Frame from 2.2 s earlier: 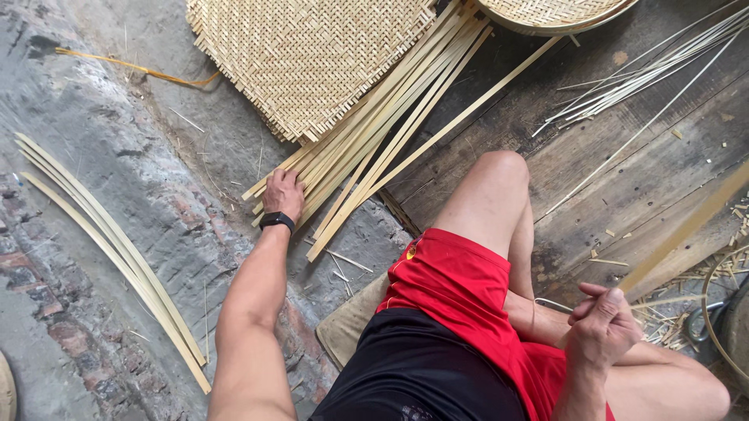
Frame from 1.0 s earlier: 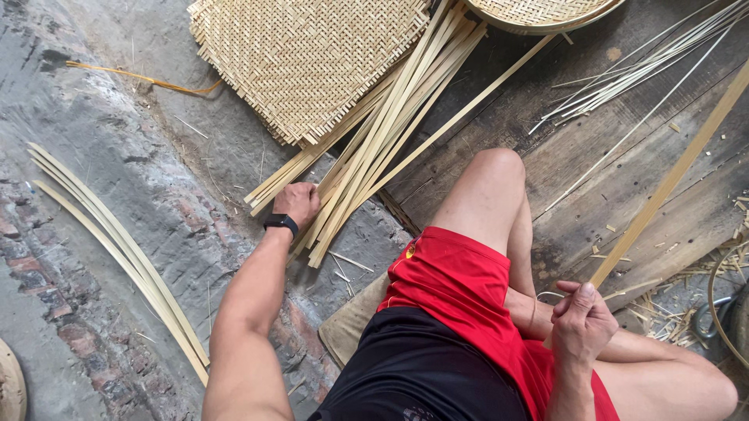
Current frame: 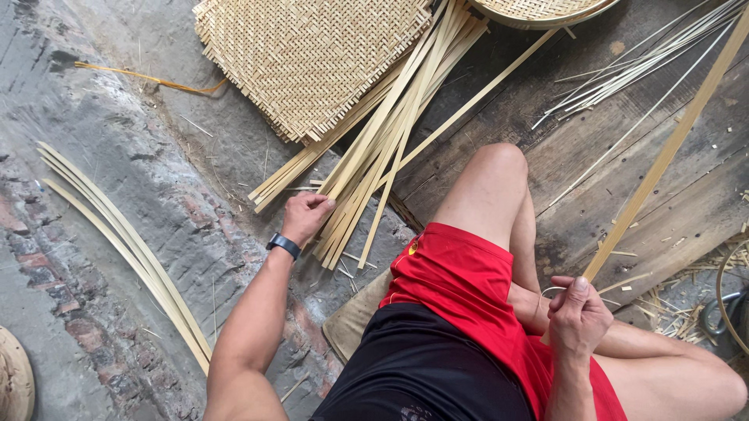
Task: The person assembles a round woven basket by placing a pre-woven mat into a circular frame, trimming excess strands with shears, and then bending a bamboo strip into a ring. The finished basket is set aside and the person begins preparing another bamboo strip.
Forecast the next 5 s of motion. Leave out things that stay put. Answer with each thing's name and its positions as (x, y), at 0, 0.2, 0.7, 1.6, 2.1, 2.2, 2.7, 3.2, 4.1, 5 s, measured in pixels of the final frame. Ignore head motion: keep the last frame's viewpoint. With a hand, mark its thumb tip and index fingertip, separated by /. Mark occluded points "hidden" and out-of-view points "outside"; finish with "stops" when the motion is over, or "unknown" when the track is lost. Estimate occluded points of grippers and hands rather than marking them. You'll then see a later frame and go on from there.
long flat bamboo strip: (673, 145) (679, 144) outside outside outside outside outside outside outside outside
long flat bamboo strip: (386, 105) (381, 112) (446, 74) (515, 144) (463, 238) (494, 238) (467, 252) (475, 282) (473, 312) (453, 280)
thin pale binding strip: (616, 285) (622, 287) (668, 308) outside (714, 345) (686, 333) (747, 416) outside (641, 382) (600, 347)
left hand: (336, 201)/(330, 196) (323, 209)/(326, 213) (409, 168)/(417, 171) (370, 181)/(381, 176) (371, 235)/(367, 232) (432, 240)/(433, 220) (622, 281)/(618, 283) (630, 319)/(617, 322) (611, 302)/(601, 314) (613, 299)/(603, 310)
right hand: (579, 278)/(555, 280) (584, 280)/(560, 278) (622, 271)/(592, 276) (724, 303)/(729, 285) (660, 296)/(667, 293) (639, 289)/(644, 284) (716, 353)/(702, 345) (729, 349)/(722, 342) (723, 392)/(687, 355) (631, 342)/(631, 341)

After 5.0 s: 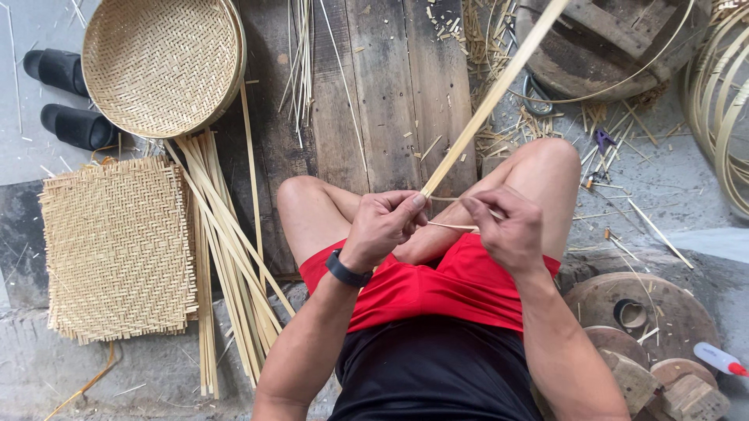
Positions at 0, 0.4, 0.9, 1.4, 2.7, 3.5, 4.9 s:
long flat bamboo strip: (503, 85) (589, 99) (573, 78) (617, 156) (561, 83) (630, 131) (593, 69)
long flat bamboo strip: (327, 304) (306, 305) (281, 312) (288, 313) (266, 317) (294, 291) (262, 297)
thin pale binding strip: (459, 227) (413, 196) (395, 120) (450, 156) (354, 173) (425, 107) (297, 160)
left hand: (421, 196)/(431, 205) (427, 216)/(434, 213) (412, 203)/(414, 208) (439, 244)/(440, 255) (396, 215)/(408, 208) (429, 230)/(431, 237) (401, 192)/(405, 190)
right hand: (467, 203)/(468, 202) (437, 190)/(446, 176) (414, 183)/(415, 182) (417, 179)/(412, 185) (406, 235)/(404, 234) (401, 167)/(393, 178) (398, 205)/(401, 198)

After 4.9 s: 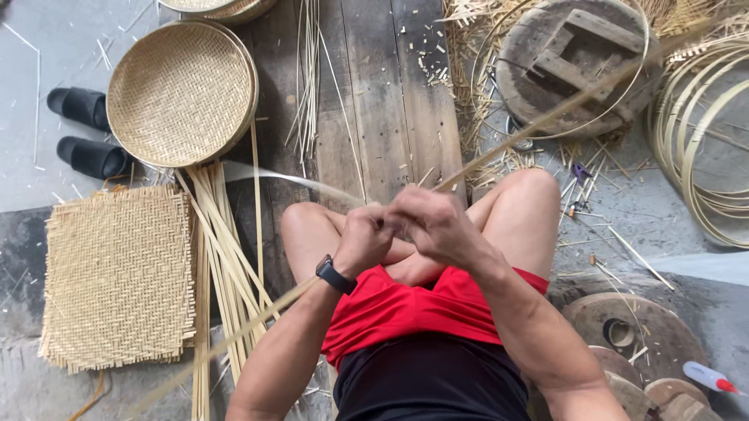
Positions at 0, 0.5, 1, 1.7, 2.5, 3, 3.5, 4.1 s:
long flat bamboo strip: (562, 109) (450, 60) (369, 73) (537, 142) (498, 75) (527, 76) (532, 84) (553, 139)
long flat bamboo strip: (263, 316) (205, 294) (49, 208) (203, 276) (270, 282) (277, 291) (277, 270) (219, 257)
thin pale binding strip: (304, 182) (382, 162) (339, 152) (289, 140) (333, 144) (357, 145) (360, 155) (439, 298)
left hand: (398, 216)/(401, 215) (350, 159)/(349, 154) (144, 155)/(156, 127) (366, 209)/(362, 193) (373, 194)/(378, 191) (388, 201)/(389, 199) (394, 194)/(378, 214) (394, 197)/(393, 186)
right hand: (395, 225)/(398, 218) (415, 204)/(396, 197) (356, 248)/(351, 242) (377, 190)/(382, 190) (399, 205)/(390, 197) (407, 200)/(408, 199) (390, 214)/(393, 218) (409, 217)/(418, 239)

